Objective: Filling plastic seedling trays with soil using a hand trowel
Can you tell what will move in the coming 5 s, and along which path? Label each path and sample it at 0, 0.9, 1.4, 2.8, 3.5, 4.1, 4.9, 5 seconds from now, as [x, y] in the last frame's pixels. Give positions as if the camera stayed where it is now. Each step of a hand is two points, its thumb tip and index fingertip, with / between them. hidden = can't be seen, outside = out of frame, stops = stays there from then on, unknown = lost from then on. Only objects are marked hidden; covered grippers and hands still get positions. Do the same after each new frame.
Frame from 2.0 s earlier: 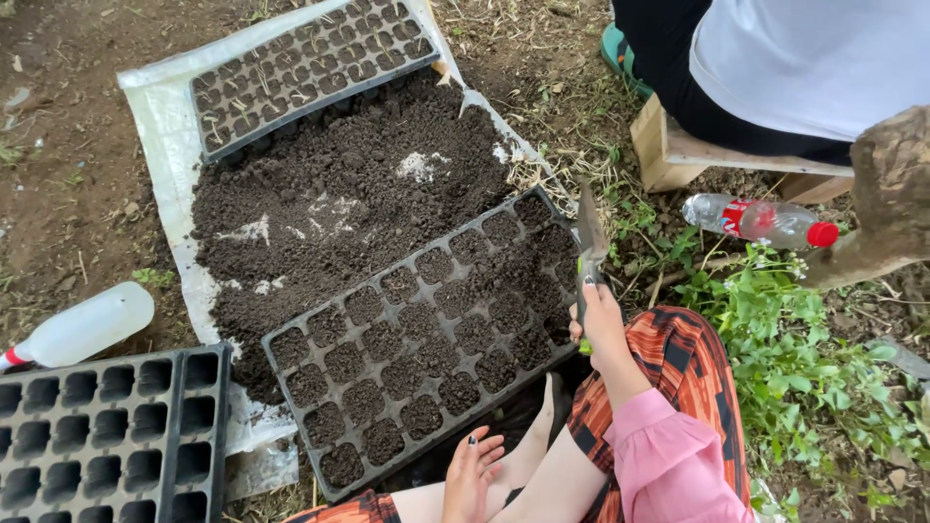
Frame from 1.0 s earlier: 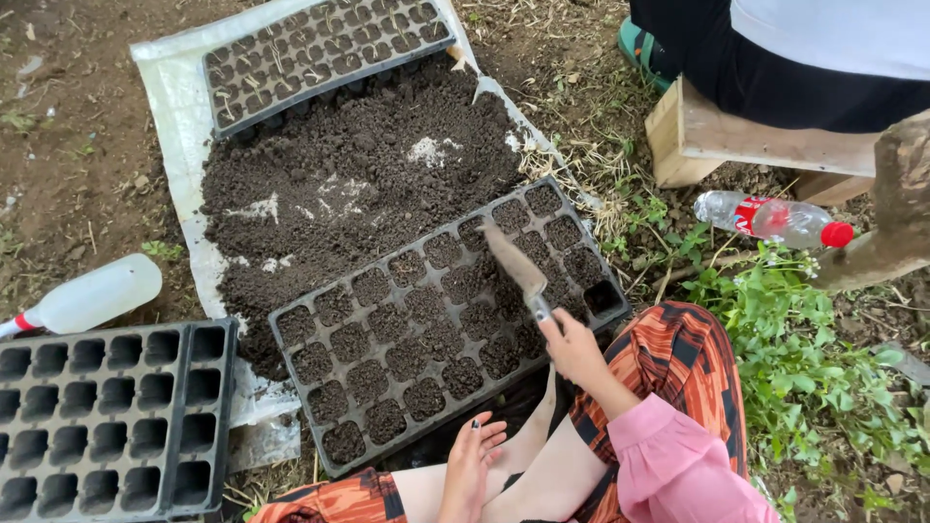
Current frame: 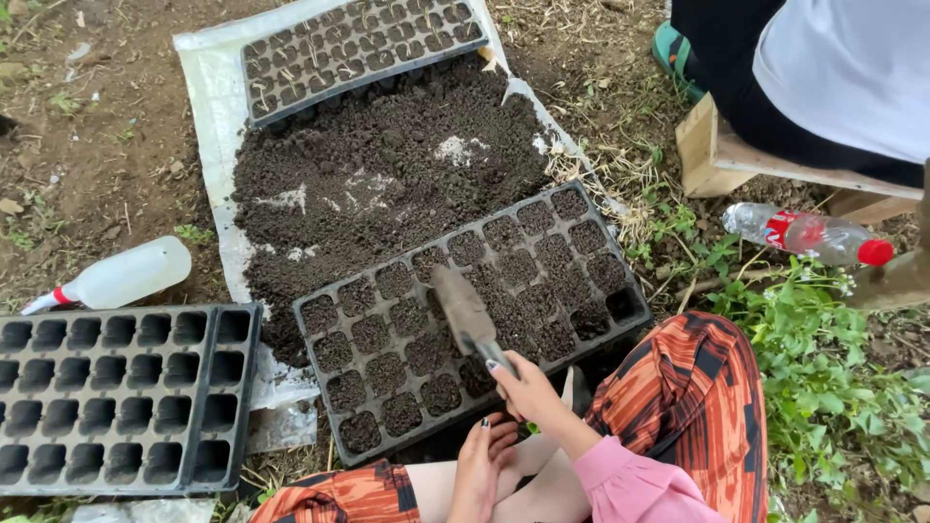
metal hand trowel with grey and green handle: [474, 328] [547, 319] [508, 310] [532, 353] [581, 334] [538, 300] [603, 306] [620, 304]
left hand: [485, 424]/[500, 416] [488, 422]/[502, 414] [484, 421]/[499, 414] [491, 425]/[486, 412] [483, 426]/[480, 405] [484, 423]/[482, 404] [511, 424]/[519, 412] [546, 407]/[548, 385]
right hand: [493, 368]/[490, 368] [548, 362]/[549, 366] [521, 346]/[518, 354] [543, 391]/[547, 391] [570, 375]/[586, 385] [548, 334]/[551, 338] [603, 333]/[604, 345] [629, 332]/[619, 343]

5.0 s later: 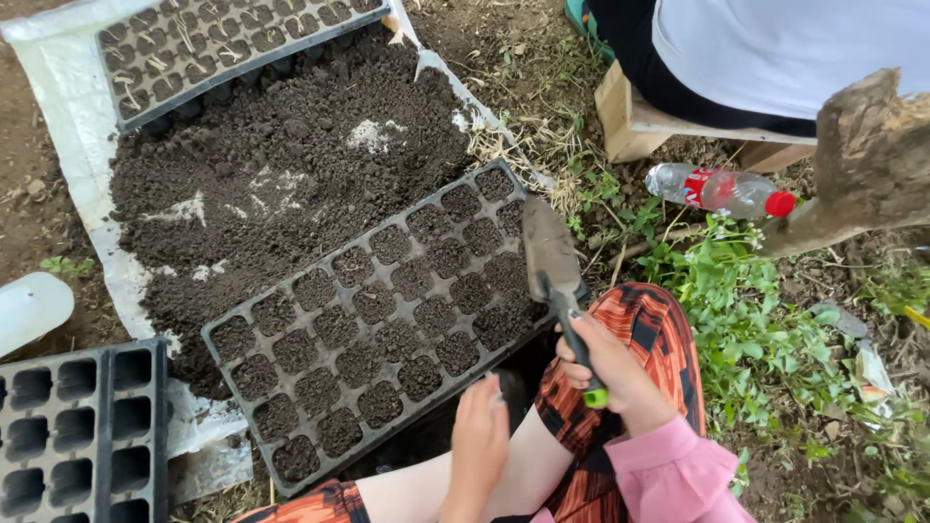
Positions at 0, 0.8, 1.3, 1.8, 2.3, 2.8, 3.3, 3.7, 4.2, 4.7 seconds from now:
metal hand trowel with grey and green handle: [558, 289] [635, 271] [639, 274] [638, 272] [630, 275] [644, 274] [651, 271] [639, 272] [635, 268] [631, 272]
left hand: [497, 405]/[497, 380] [570, 265]/[541, 232] [568, 273]/[565, 251] [562, 288]/[574, 258] [574, 294]/[542, 248] [589, 267]/[570, 228] [577, 308]/[582, 273] [591, 282]/[594, 252] [574, 249]/[547, 213] [578, 305]/[567, 266]
right hand: [570, 316]/[562, 329] [663, 304]/[634, 324] [668, 309]/[639, 329] [666, 306]/[638, 326] [661, 309]/[631, 328] [673, 307]/[640, 324] [675, 302]/[646, 319] [665, 305]/[634, 323] stops

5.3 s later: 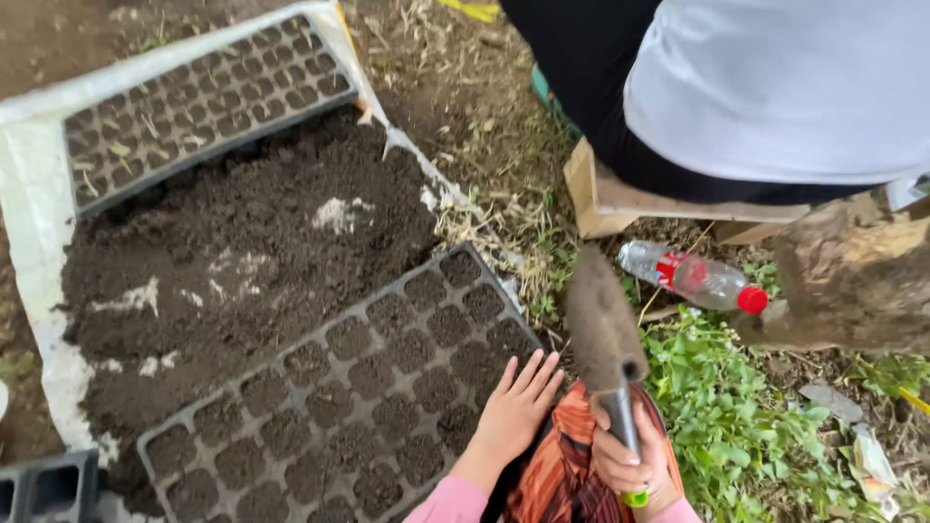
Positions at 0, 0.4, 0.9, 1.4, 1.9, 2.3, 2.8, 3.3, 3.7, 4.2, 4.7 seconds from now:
metal hand trowel with grey and green handle: [610, 366] [615, 367] [614, 368] [609, 369] [608, 369] [571, 376] [491, 388] [376, 409] [390, 298] [344, 297] [341, 289]
left hand: [546, 408]/[562, 375] [544, 413]/[534, 363] [554, 411]/[526, 356] [525, 443]/[484, 390] [546, 420]/[524, 371] [483, 419]/[461, 377] outside outside outside outside outside
right hand: [642, 408]/[609, 427] [644, 409]/[615, 431] [643, 411]/[613, 433] [637, 412]/[608, 433] [637, 411]/[608, 435] [584, 408]/[562, 424] [491, 424]/[494, 437] [398, 450]/[409, 457] [421, 318]/[434, 310] [362, 286]/[382, 298] [352, 296]/[368, 287]

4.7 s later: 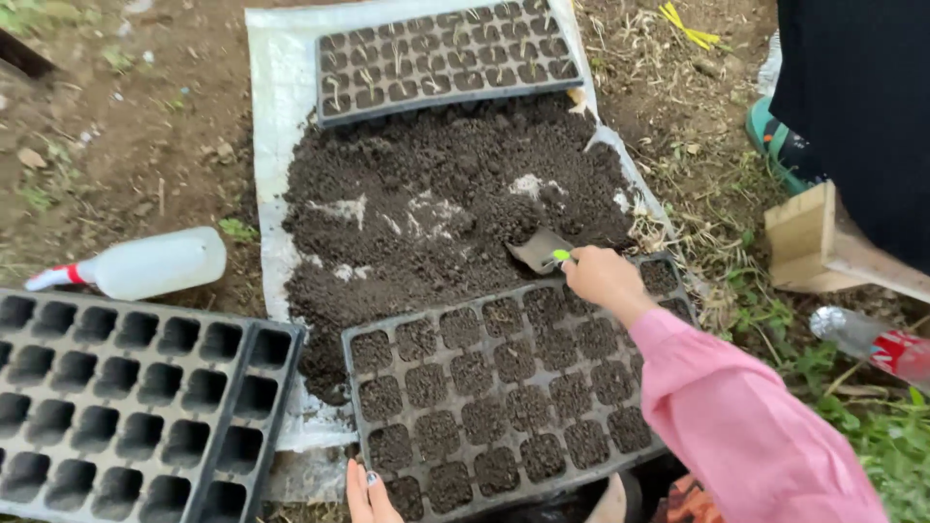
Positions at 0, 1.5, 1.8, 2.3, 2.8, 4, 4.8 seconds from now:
metal hand trowel with grey and green handle: [551, 254] [552, 283] [544, 317] [557, 301] [488, 364] [475, 443] [458, 415]
left hand: [369, 470]/[348, 469] [368, 466]/[358, 447] [359, 470]/[349, 454] [353, 474]/[346, 458] [324, 492]/[339, 461] [320, 492]/[344, 457] [316, 497]/[348, 458]
right hand: [567, 264]/[572, 262] [582, 315]/[578, 288] [588, 355]/[574, 319] [589, 346]/[590, 313] [526, 396]/[519, 362] [518, 486]/[503, 446] [506, 450]/[479, 416]

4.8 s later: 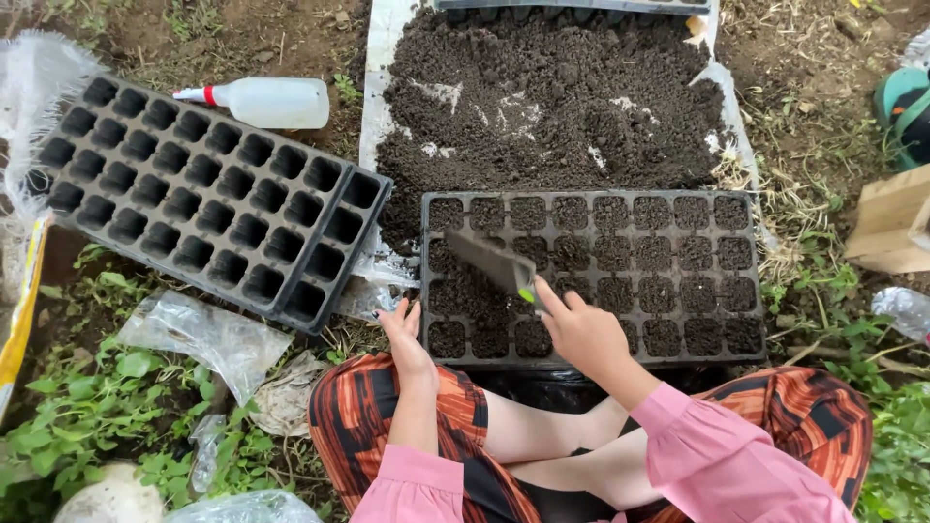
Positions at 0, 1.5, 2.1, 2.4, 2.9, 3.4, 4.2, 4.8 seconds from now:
metal hand trowel with grey and green handle: [511, 276] [482, 300] [521, 298] [529, 318] [488, 333] [507, 320] [513, 318] [492, 321]
left hand: [378, 311]/[403, 299] [375, 313]/[405, 299] [430, 324]/[415, 296] [433, 315]/[426, 291] [421, 308]/[418, 291] [407, 313]/[404, 296] [385, 319]/[386, 303] [379, 316]/[394, 303]
right hand: [546, 315]/[531, 280] [523, 343]/[507, 309] [543, 355]/[546, 312] [550, 384]/[557, 339] [519, 396]/[518, 349] [531, 387]/[534, 342] [550, 378]/[541, 332] [527, 380]/[520, 334]

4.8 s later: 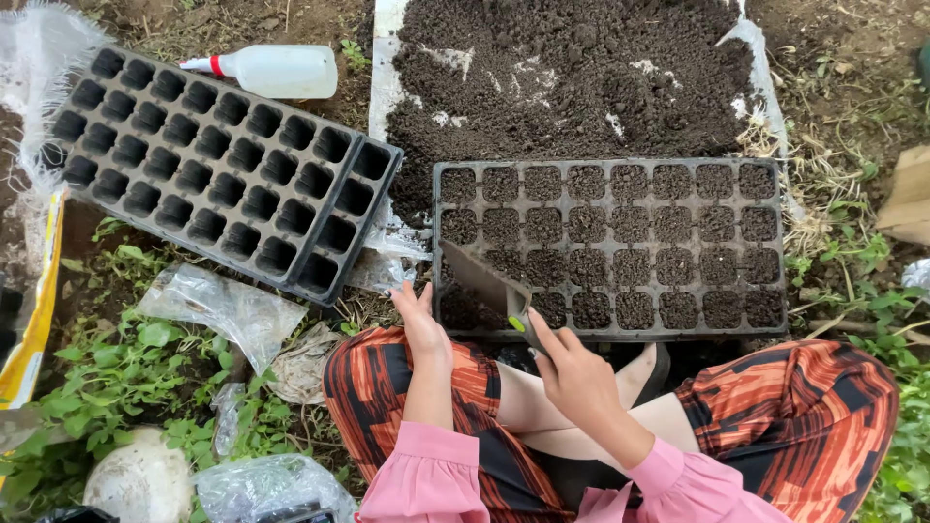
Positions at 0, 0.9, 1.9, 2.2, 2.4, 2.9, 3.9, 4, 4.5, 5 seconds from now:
metal hand trowel with grey and green handle: [504, 298] [492, 262] [586, 239] [577, 240] [685, 159] [605, 296] [711, 107] [691, 108] [636, 99] [579, 133]
right hand: [539, 357]/[533, 311] [526, 314]/[517, 272] [611, 296]/[613, 255] [619, 286]/[604, 250] [686, 225]/[703, 182] [665, 337]/[640, 301] [716, 143]/[720, 133] [694, 143]/[698, 132] [648, 131]/[651, 113] [598, 146]/[596, 141]

